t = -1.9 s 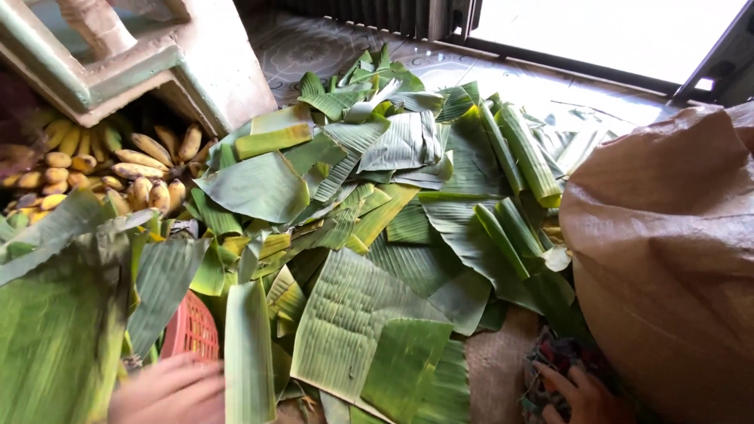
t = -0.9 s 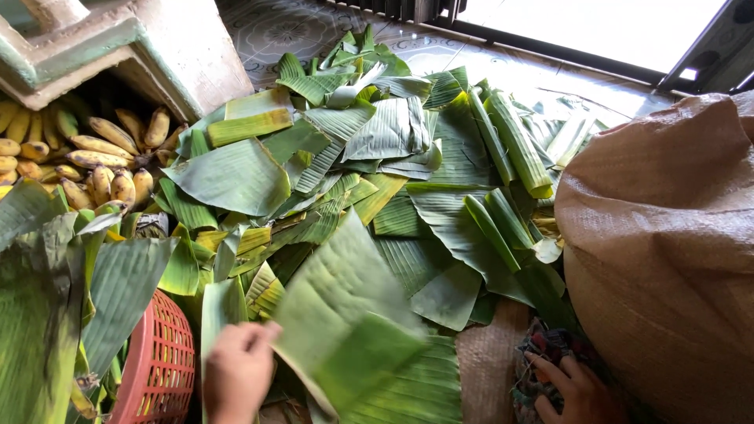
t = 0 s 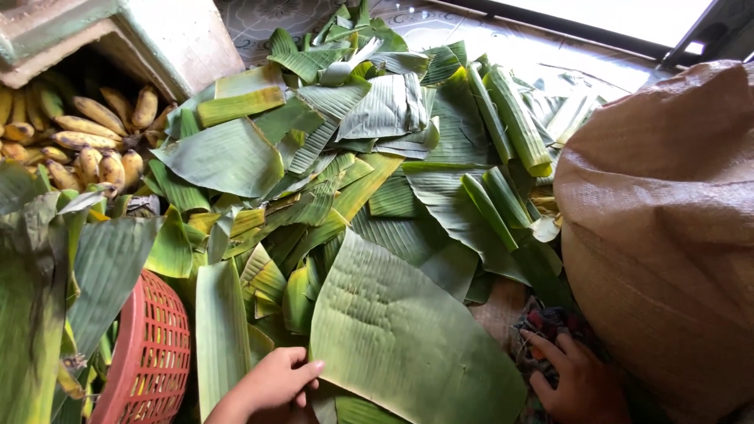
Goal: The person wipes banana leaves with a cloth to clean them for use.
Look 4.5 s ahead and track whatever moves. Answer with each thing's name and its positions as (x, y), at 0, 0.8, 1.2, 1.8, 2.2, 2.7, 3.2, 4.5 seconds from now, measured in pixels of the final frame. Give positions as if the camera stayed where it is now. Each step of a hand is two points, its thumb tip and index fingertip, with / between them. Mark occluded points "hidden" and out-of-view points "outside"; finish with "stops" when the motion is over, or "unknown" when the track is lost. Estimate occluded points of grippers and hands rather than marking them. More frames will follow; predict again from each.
large pale green banana leaf piece: (406, 338) (412, 336) (408, 339) (408, 338) (421, 340) (427, 334) (430, 331) (421, 315)
left hand: (316, 365)/(314, 378) (325, 360)/(311, 387) (319, 361)/(304, 394) (318, 359)/(306, 388) (333, 363)/(316, 387) (329, 355)/(325, 366) (331, 346)/(328, 362) (331, 324)/(344, 334)

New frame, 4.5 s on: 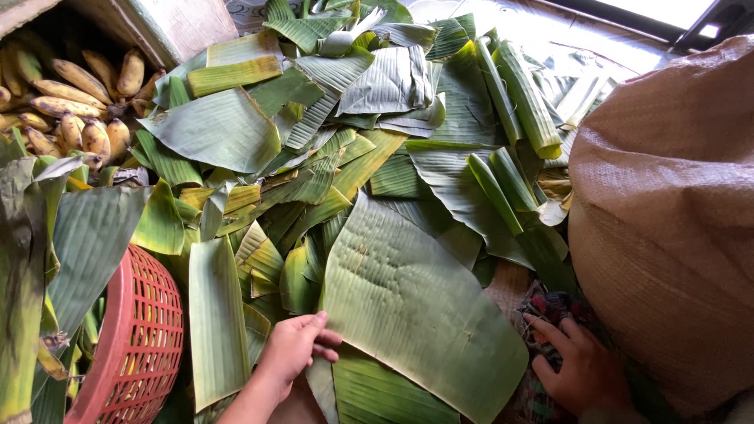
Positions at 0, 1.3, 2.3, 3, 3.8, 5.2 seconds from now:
left hand: (320, 318)/(334, 328) (334, 342)/(322, 357) (338, 342)/(327, 359) (342, 345)/(321, 360) (325, 333)/(323, 355) (324, 327)/(326, 350)

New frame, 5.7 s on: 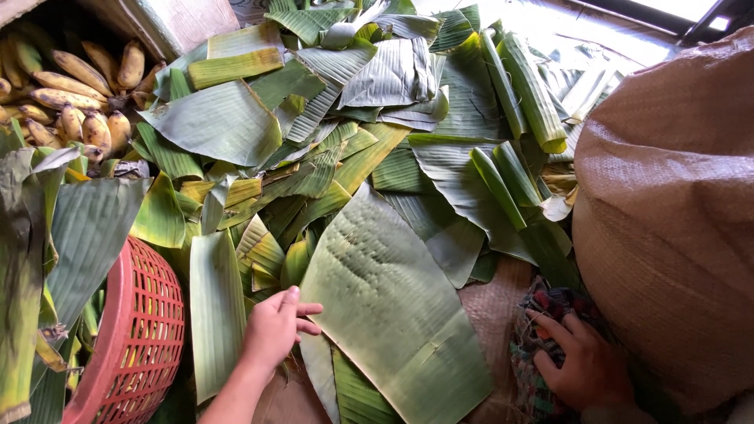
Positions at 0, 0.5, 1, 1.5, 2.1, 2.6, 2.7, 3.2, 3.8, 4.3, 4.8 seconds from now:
large pale green banana leaf piece: (391, 305) (404, 308) (409, 313) stops
left hand: (292, 296)/(307, 299) (312, 308)/(313, 327) (312, 319)/(315, 343) (325, 323)/(308, 346) (326, 328)/(318, 342) (316, 324)/(323, 338) (317, 324)/(324, 339) (321, 325)/(322, 342) (318, 325)/(319, 340) (319, 323)/(322, 340) (313, 315)/(322, 333)

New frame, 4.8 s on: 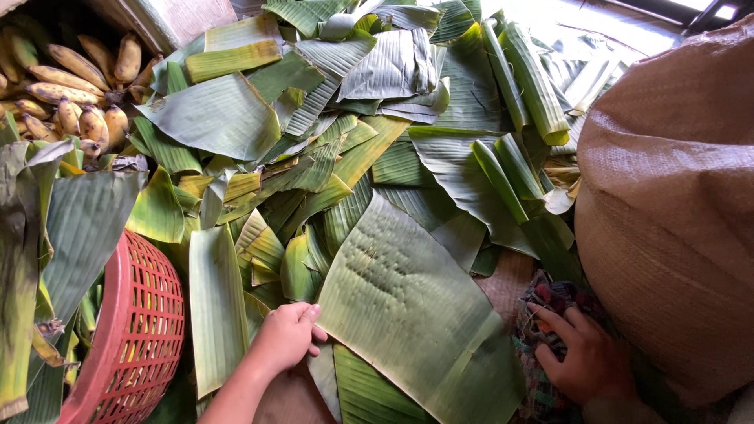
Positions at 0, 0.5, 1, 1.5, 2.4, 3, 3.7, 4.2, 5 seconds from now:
left hand: (312, 310)/(322, 328) (323, 320)/(319, 338) (317, 314)/(326, 331) (330, 327)/(322, 338) (319, 318)/(318, 334) (316, 309)/(317, 336) (336, 337)/(317, 344) (319, 317)/(316, 328) (315, 315)/(310, 323)

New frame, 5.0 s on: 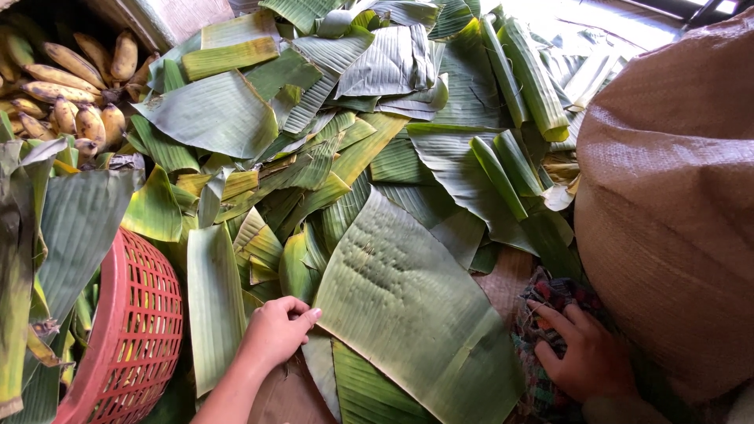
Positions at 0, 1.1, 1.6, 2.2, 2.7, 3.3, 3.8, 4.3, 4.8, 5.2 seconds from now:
left hand: (315, 314)/(310, 323) (307, 323)/(309, 339) (303, 316)/(311, 326) (305, 322)/(311, 330) (301, 323)/(306, 340) (306, 323)/(311, 331) (314, 315)/(309, 325) (314, 319)/(308, 322) stops

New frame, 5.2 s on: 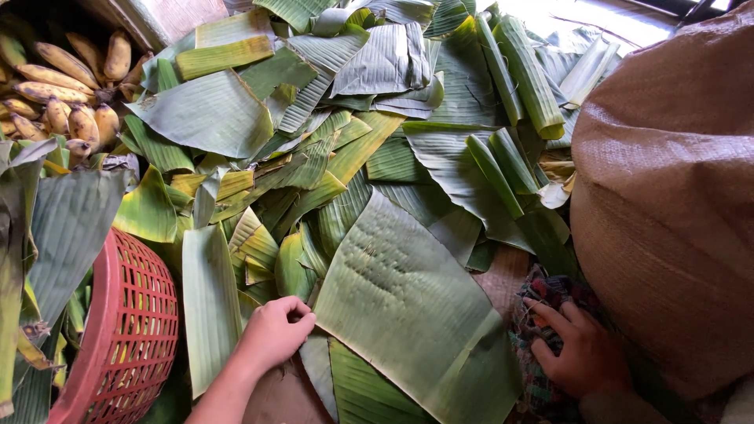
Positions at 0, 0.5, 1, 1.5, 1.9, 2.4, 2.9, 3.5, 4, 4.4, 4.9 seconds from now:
left hand: (309, 320)/(308, 326) (307, 319)/(310, 328) (302, 320)/(309, 321) (309, 321)/(311, 330) (315, 325)/(311, 334) (307, 324)/(313, 337) (308, 327)/(312, 335) (314, 312)/(312, 336) (329, 332)/(309, 342) (313, 322)/(313, 341) (329, 330)/(317, 343)

